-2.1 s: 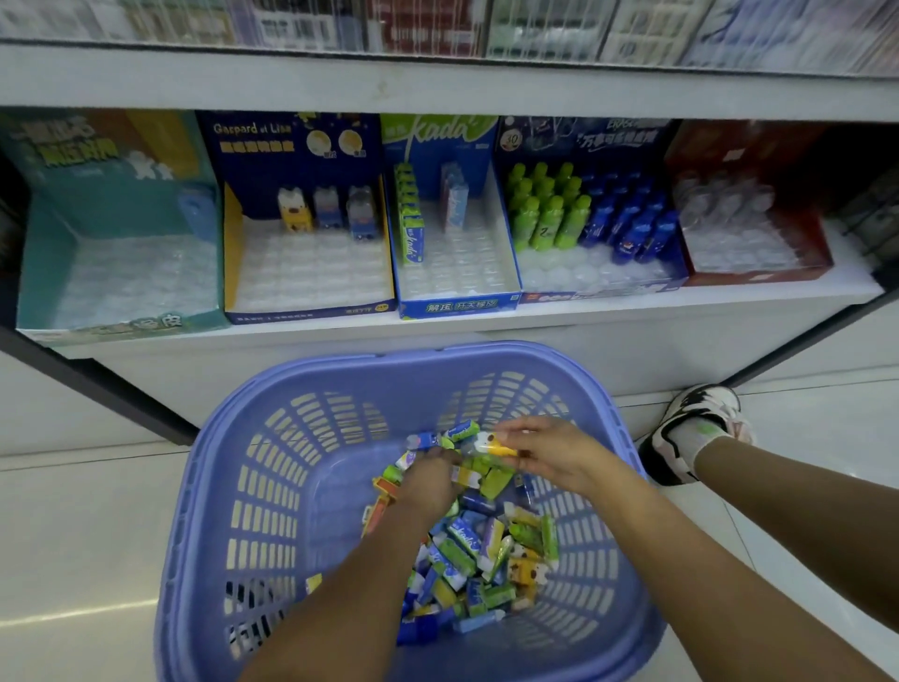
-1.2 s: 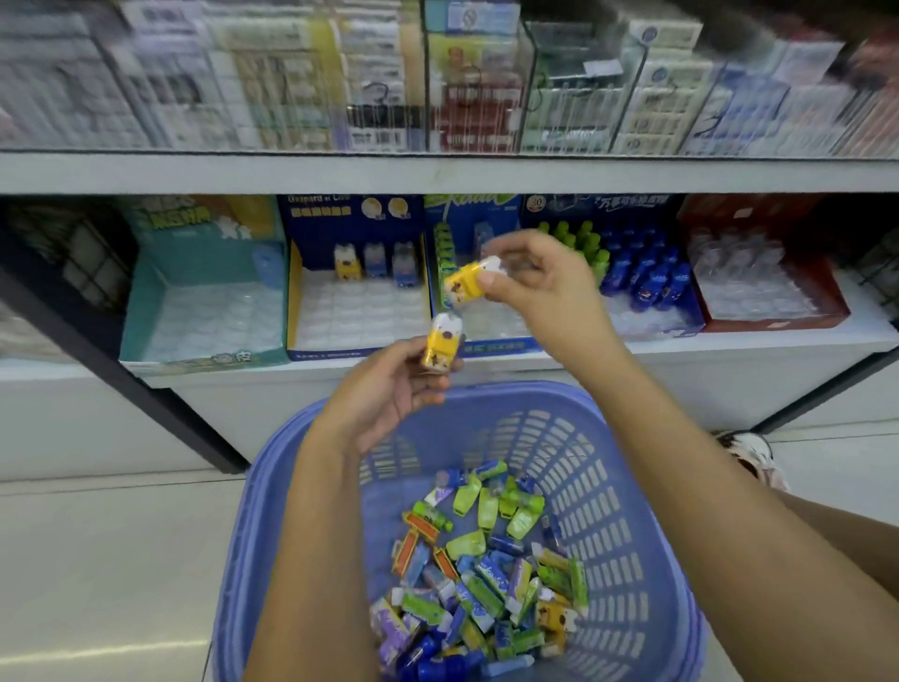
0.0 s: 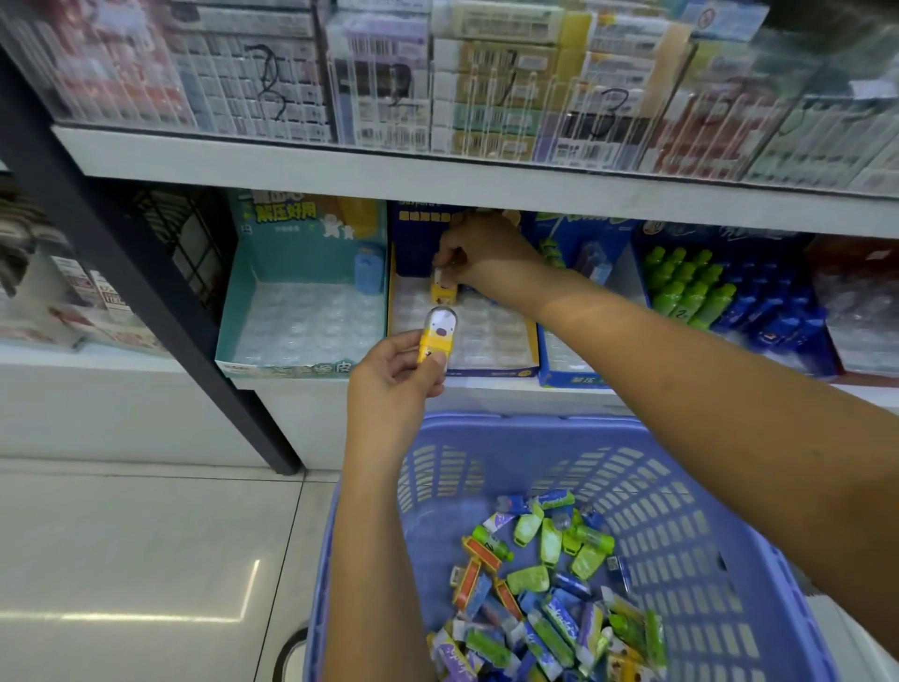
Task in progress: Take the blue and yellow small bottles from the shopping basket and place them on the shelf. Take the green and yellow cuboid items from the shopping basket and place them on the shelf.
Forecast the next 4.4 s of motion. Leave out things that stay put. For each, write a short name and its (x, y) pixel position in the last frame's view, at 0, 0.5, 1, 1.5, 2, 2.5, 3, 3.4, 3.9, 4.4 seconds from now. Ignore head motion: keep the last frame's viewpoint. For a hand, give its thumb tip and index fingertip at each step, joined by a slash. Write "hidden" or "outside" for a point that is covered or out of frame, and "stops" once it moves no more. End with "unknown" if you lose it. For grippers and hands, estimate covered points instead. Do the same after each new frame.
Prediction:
small yellow bottle with white top: (438, 335) (429, 275) (415, 273) stops
lime green cuboid case: hidden hidden hidden hidden hidden (574, 527) (570, 446) (646, 278) (718, 294) (475, 248)
lime green cuboid case: hidden hidden hidden hidden hidden (520, 525) (504, 455) (507, 368) (620, 383) (402, 318)
left hand: (436, 351)/(428, 333) (433, 331)/(410, 293) (470, 376)/(448, 344) (494, 394)/(491, 414) (523, 587)/(529, 571) (539, 567)/(522, 560) (530, 443)/(522, 455) (519, 351)/(519, 355) (627, 371)/(629, 363) (413, 309)/(401, 311)
right hand: (443, 275)/(441, 266) (432, 269)/(437, 252) (420, 257)/(420, 252) (506, 386)/(508, 391) (577, 555)/(578, 564) (559, 541)/(577, 532) (577, 445)/(582, 432) (654, 279)/(663, 252) (736, 296)/(739, 265) (498, 248)/(502, 232)

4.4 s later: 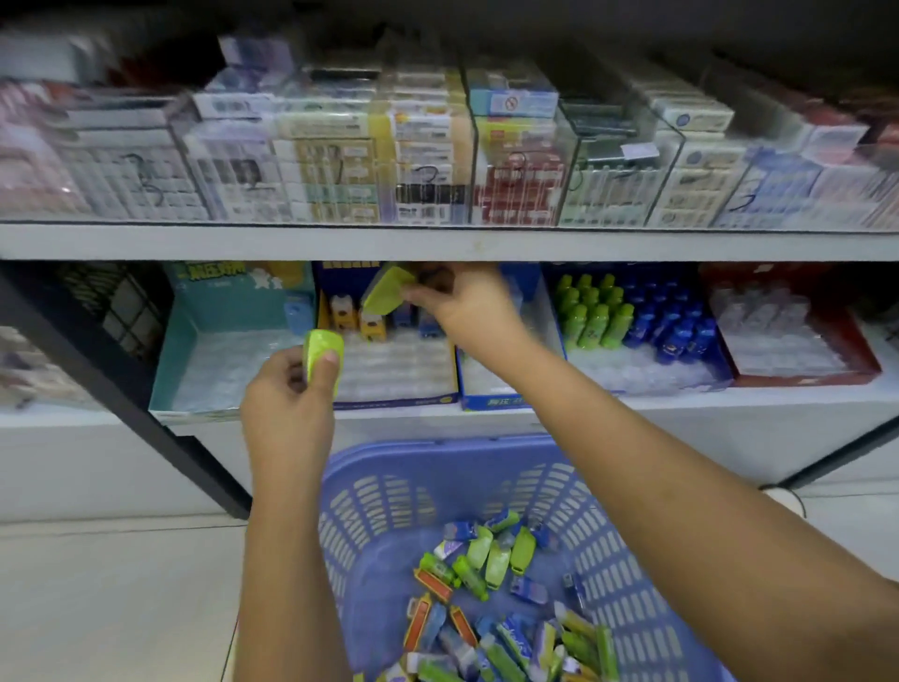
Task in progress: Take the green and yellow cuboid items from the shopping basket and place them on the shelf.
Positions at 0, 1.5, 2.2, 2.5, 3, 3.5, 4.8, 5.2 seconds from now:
lime green cuboid case: (386, 290) (202, 310) stops
lime green cuboid case: (323, 357) (220, 313) (205, 335) stops
lime green cuboid case: hidden hidden hidden (483, 557) (497, 560) (507, 563) (238, 322) (225, 318)
lime green cuboid case: hidden hidden hidden (460, 567) (475, 553) (484, 544) (182, 391) (201, 387)
left hand: (326, 349)/(320, 351) (232, 384)/(203, 359) (244, 398)/(237, 376) (333, 399)/(351, 419) (471, 551)/(474, 543) (476, 557)/(458, 545) (190, 403)/(184, 393) (214, 395)/(210, 382)
right hand: (402, 289)/(410, 274) (217, 309)/(218, 286) (204, 325)/(205, 305) (394, 463)/(407, 473) (514, 552)/(507, 524) (509, 567)/(508, 568) (255, 313)/(253, 282) (238, 300)/(235, 296)

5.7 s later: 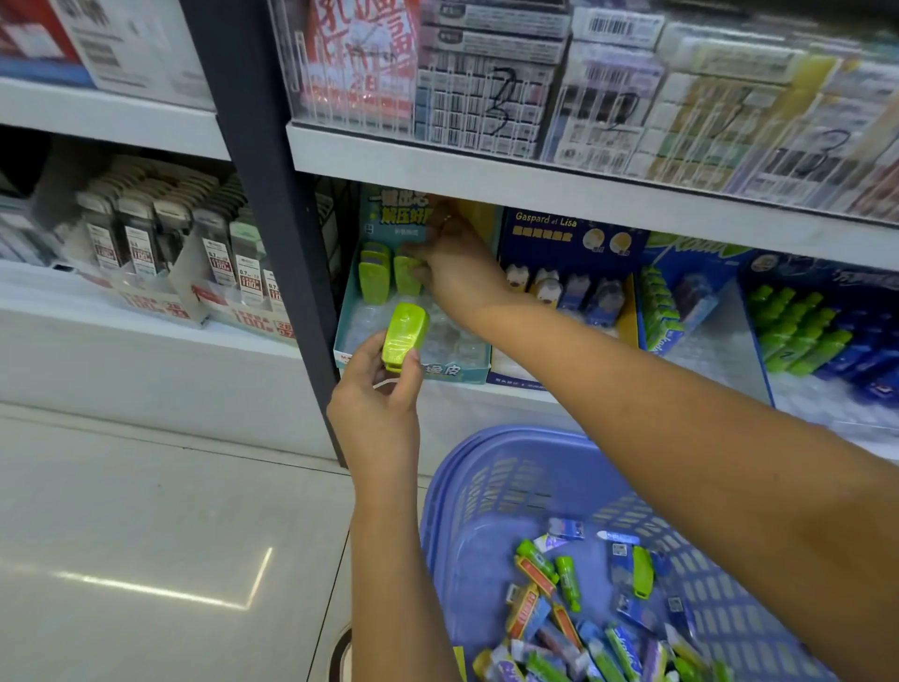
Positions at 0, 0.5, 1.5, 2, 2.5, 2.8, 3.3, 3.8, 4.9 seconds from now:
lime green cuboid case: (403, 336) (408, 280) stops
yellow cuboid case with orange side: (535, 574) (535, 574) (535, 574) (542, 574) (557, 549) (592, 476) (463, 253) (444, 272) (439, 262)
yellow cuboid case with orange side: (523, 612) (523, 612) (523, 612) (527, 599) (532, 585) (535, 477) (422, 369) (409, 357) (442, 329)
left hand: (411, 346)/(395, 328) (427, 348)/(417, 332) (494, 438)/(504, 462) (545, 593)/(526, 581) (534, 570)/(527, 584) (543, 455)/(548, 476) (419, 365)/(425, 357) (411, 356)/(416, 348) (434, 341)/(389, 274)
right hand: (419, 255)/(409, 244) (411, 276)/(413, 253) (479, 299)/(473, 279) (558, 564)/(554, 583) (553, 546)/(573, 562) (594, 494)/(572, 468) (461, 260)/(458, 241) (452, 265)/(434, 250) (428, 316)/(415, 305)

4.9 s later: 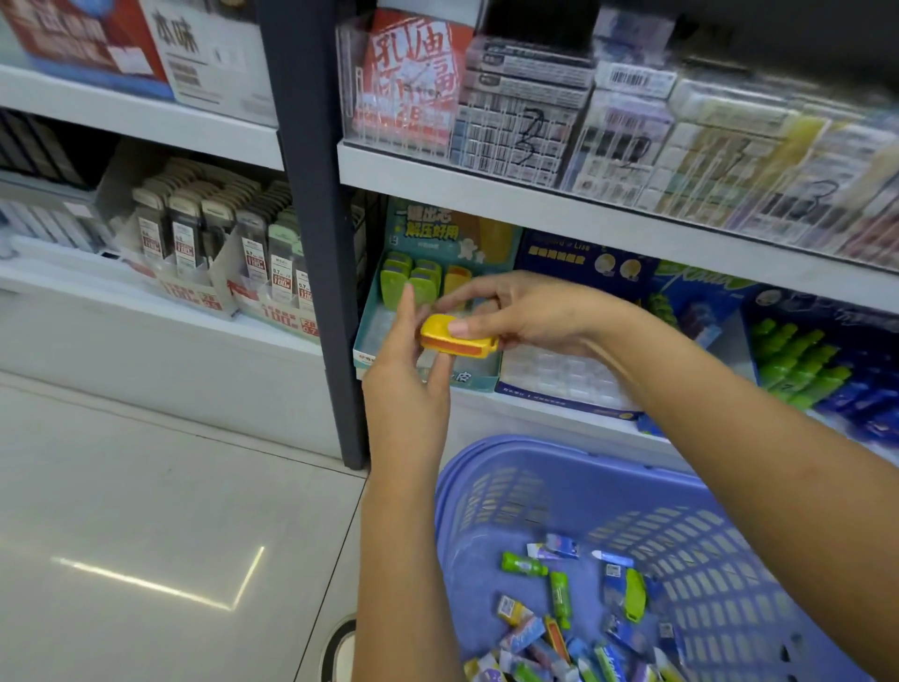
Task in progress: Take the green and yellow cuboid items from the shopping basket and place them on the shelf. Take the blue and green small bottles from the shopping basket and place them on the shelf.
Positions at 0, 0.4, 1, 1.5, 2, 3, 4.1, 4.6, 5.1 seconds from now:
yellow cuboid case with orange side: (458, 336) (459, 289) (458, 292) (451, 300) stops
green and blue Kada pack: hidden hidden hidden hidden hidden (604, 645) (674, 377) stops
light blue and pink pack: hidden hidden hidden hidden hidden (538, 622) (641, 428) (758, 359) (700, 348)
left hand: (449, 347)/(413, 282) (509, 379)/(483, 360) (500, 376)/(484, 350) (499, 379)/(483, 352) (527, 382)/(543, 383) (551, 599)/(540, 599) (642, 418)/(683, 428) (724, 441)/(705, 396) (710, 462)/(696, 406)
right hand: (446, 323)/(433, 312) (456, 291)/(464, 258) (458, 291)/(467, 271) (455, 296)/(460, 287) (542, 376)/(543, 365) (601, 659)/(603, 638) (671, 374)/(676, 360) (767, 354)/(784, 342) (714, 339)/(714, 333)

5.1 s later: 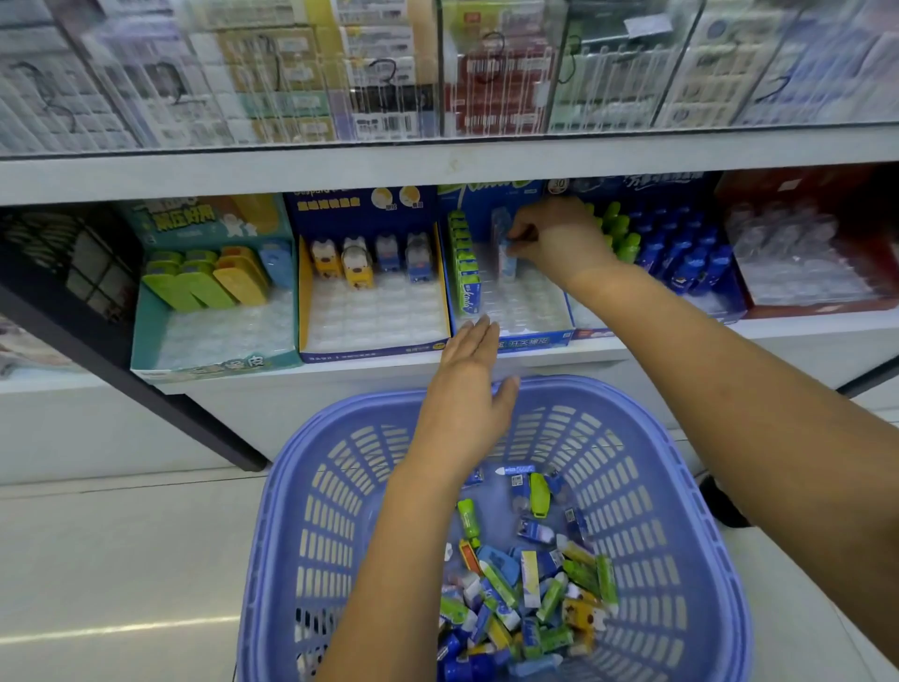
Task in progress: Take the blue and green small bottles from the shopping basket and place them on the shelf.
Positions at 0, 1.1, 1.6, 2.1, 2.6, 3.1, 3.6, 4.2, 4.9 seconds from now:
lime green cuboid case: (539, 494) (504, 481) (502, 445) (258, 283) (159, 301) (162, 306) (169, 302) stops
small green bottle: (469, 522) (469, 523) (463, 501) (242, 373) (122, 417) (145, 393) (280, 337) (601, 266) (583, 281)
left hand: (513, 367)/(497, 316) (466, 517)/(453, 534) (466, 485)/(462, 504) (244, 359)/(260, 373) (128, 405)/(151, 416) (148, 386)/(149, 381) (268, 350)/(266, 353) (501, 359)/(492, 311) (505, 365)/(493, 309)
right hand: (511, 243)/(516, 236) (478, 491)/(502, 499) (496, 454)/(492, 435) (270, 290)/(262, 254) (163, 302)/(147, 274) (164, 283)/(162, 280) (280, 381)/(249, 344) (605, 268)/(614, 258) (583, 266)/(605, 248)

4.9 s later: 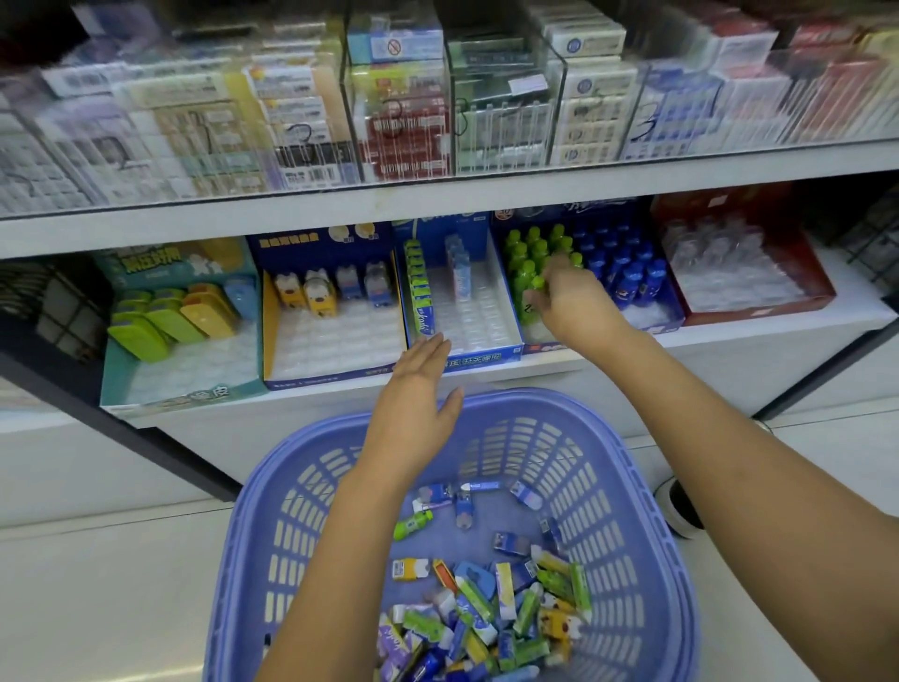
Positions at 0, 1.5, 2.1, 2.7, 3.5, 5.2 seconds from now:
small green bottle: (528, 609) (488, 475) (555, 293) (549, 299) stops
green and blue Kada pack: hidden (457, 483) (485, 384) (465, 363) (427, 325) (423, 335)
left hand: (460, 381)/(447, 329) (468, 489)/(456, 504) (481, 385)/(495, 398) (465, 369)/(473, 358) (419, 374)/(416, 344) (461, 399)/(460, 401)
right hand: (529, 285)/(550, 267) (489, 467)/(485, 463) (555, 292)/(566, 267) (554, 294)/(569, 267) (434, 319)/(430, 309) (540, 319)/(549, 302)

